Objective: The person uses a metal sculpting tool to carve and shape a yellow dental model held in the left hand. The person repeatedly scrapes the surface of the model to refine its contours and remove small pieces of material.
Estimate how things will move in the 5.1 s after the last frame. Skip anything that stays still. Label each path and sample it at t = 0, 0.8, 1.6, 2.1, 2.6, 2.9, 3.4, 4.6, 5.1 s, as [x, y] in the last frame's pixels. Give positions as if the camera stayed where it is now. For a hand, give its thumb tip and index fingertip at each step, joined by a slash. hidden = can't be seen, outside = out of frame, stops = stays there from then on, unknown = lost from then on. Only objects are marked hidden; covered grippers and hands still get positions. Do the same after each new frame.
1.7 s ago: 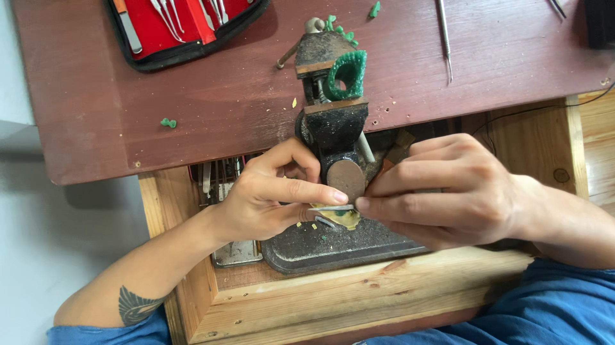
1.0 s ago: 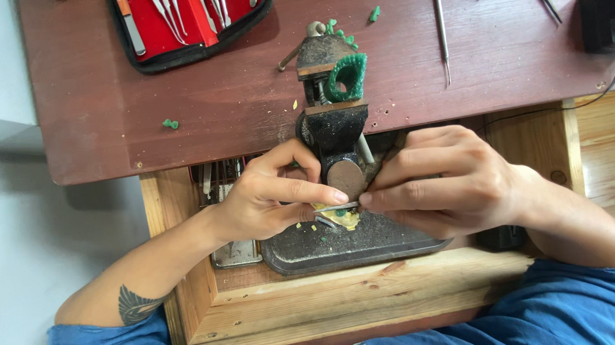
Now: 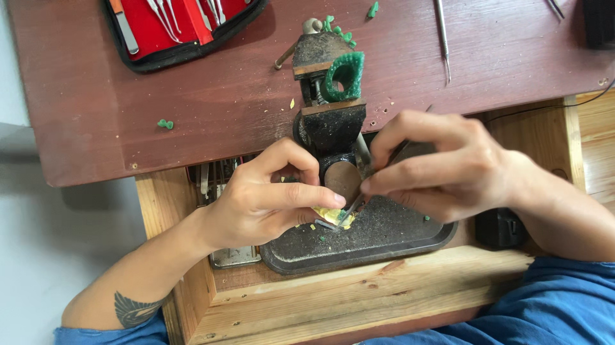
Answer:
metal sculpting tool: [358, 199] [353, 205] [358, 197] [362, 195] [365, 196] [367, 192] [368, 191] [357, 213] [355, 210]
right hand: [382, 187]/[367, 189] [384, 193]/[359, 194] [385, 183]/[364, 184] [389, 180]/[369, 184] [401, 184]/[373, 185] [403, 184]/[373, 182] [399, 178]/[377, 179] [386, 229]/[366, 211] [382, 226]/[365, 208]

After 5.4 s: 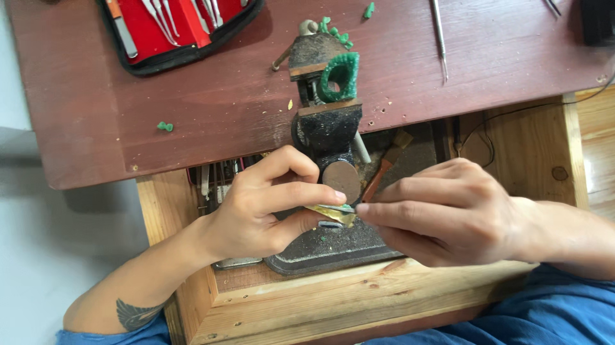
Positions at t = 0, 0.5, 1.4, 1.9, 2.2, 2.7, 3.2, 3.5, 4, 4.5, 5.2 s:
metal sculpting tool: [351, 211] [351, 210] [352, 208] [352, 205] [350, 206] [349, 204] [367, 201] [353, 211] [352, 212] [361, 216] [354, 209]
right hand: [377, 227]/[359, 207] [376, 227]/[360, 209] [382, 217]/[363, 205] [381, 215]/[362, 205] [383, 215]/[360, 203] [375, 203]/[360, 201] [394, 209]/[385, 198] [380, 227]/[362, 210] [374, 229]/[361, 212] [383, 234]/[369, 216] [380, 228]/[363, 207]

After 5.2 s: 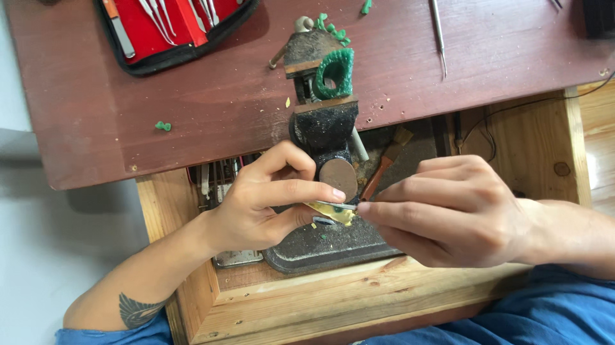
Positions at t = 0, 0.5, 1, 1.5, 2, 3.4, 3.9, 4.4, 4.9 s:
metal sculpting tool: [351, 207] [352, 210] [357, 214] [355, 214] [347, 210] [344, 205] [342, 202] [358, 191] [358, 192]
right hand: [376, 226]/[359, 205] [375, 226]/[362, 211] [374, 229]/[371, 219] [376, 232]/[366, 218] [368, 227]/[355, 210] [370, 216]/[354, 207] [366, 210]/[353, 200] [390, 187]/[370, 180] [393, 181]/[370, 178]

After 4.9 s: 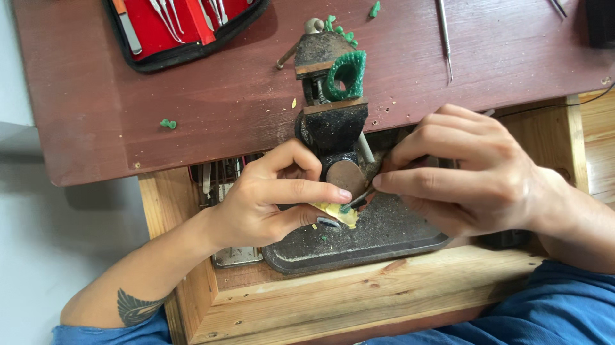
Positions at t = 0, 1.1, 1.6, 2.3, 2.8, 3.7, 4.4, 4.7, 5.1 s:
metal sculpting tool: [366, 194] [367, 196] [367, 195] [364, 197] [363, 201] [360, 202] [354, 210] [360, 198] [360, 201]
right hand: [402, 184]/[378, 180] [401, 189]/[378, 184] [401, 190]/[380, 184] [396, 188]/[377, 183] [408, 194]/[374, 192] [396, 193]/[370, 192] [388, 197]/[360, 199] [386, 186]/[365, 185] [391, 189]/[367, 192]

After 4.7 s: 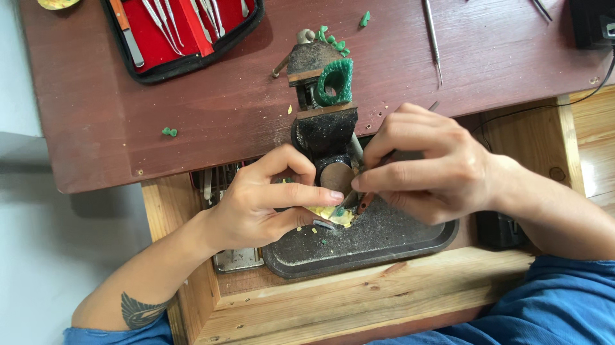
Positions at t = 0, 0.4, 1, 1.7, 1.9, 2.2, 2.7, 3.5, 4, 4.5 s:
metal sculpting tool: [351, 196] [351, 199] [347, 209] [352, 203] [350, 204] [349, 196] [345, 208] [350, 200] [345, 211] [348, 201]
right hand: [376, 184]/[356, 184] [380, 187]/[358, 191] [380, 197]/[353, 199] [378, 192]/[357, 192] [375, 193]/[354, 192] [372, 180]/[354, 185] [372, 194]/[352, 198] [373, 185]/[358, 191] [375, 195]/[351, 201] [372, 184]/[354, 188]

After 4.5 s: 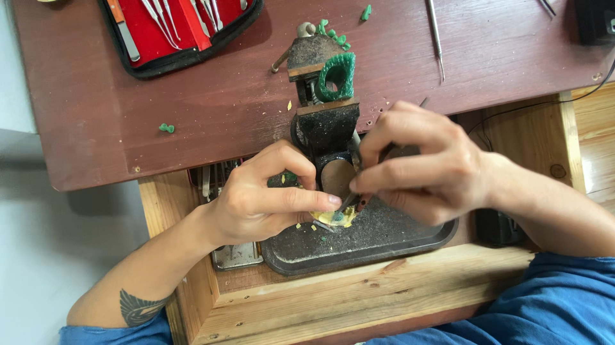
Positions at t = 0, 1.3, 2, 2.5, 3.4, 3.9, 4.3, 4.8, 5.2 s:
yellow dental model with green wax tooth: [331, 218] [334, 217] [333, 216] [334, 216] [340, 253] [327, 239] [310, 207] [314, 207] [314, 212]
metal sculpting tool: [350, 199] [356, 191] [348, 197] [349, 196] [371, 215] [362, 187] [357, 171] [349, 179] [346, 182]
left hand: [323, 208]/[336, 202] [322, 212]/[329, 199] [317, 213]/[327, 196] [320, 212]/[328, 196] [313, 247]/[331, 202] [317, 234]/[335, 195] [299, 203]/[309, 165] [304, 205]/[309, 170] [308, 208]/[316, 174]
right hand: [375, 183]/[356, 186] [387, 171]/[364, 180] [377, 180]/[356, 188] [380, 182]/[356, 187] [356, 239]/[334, 209] [344, 236]/[340, 214] [390, 172]/[372, 156] [374, 179]/[358, 167] [377, 181]/[356, 174]

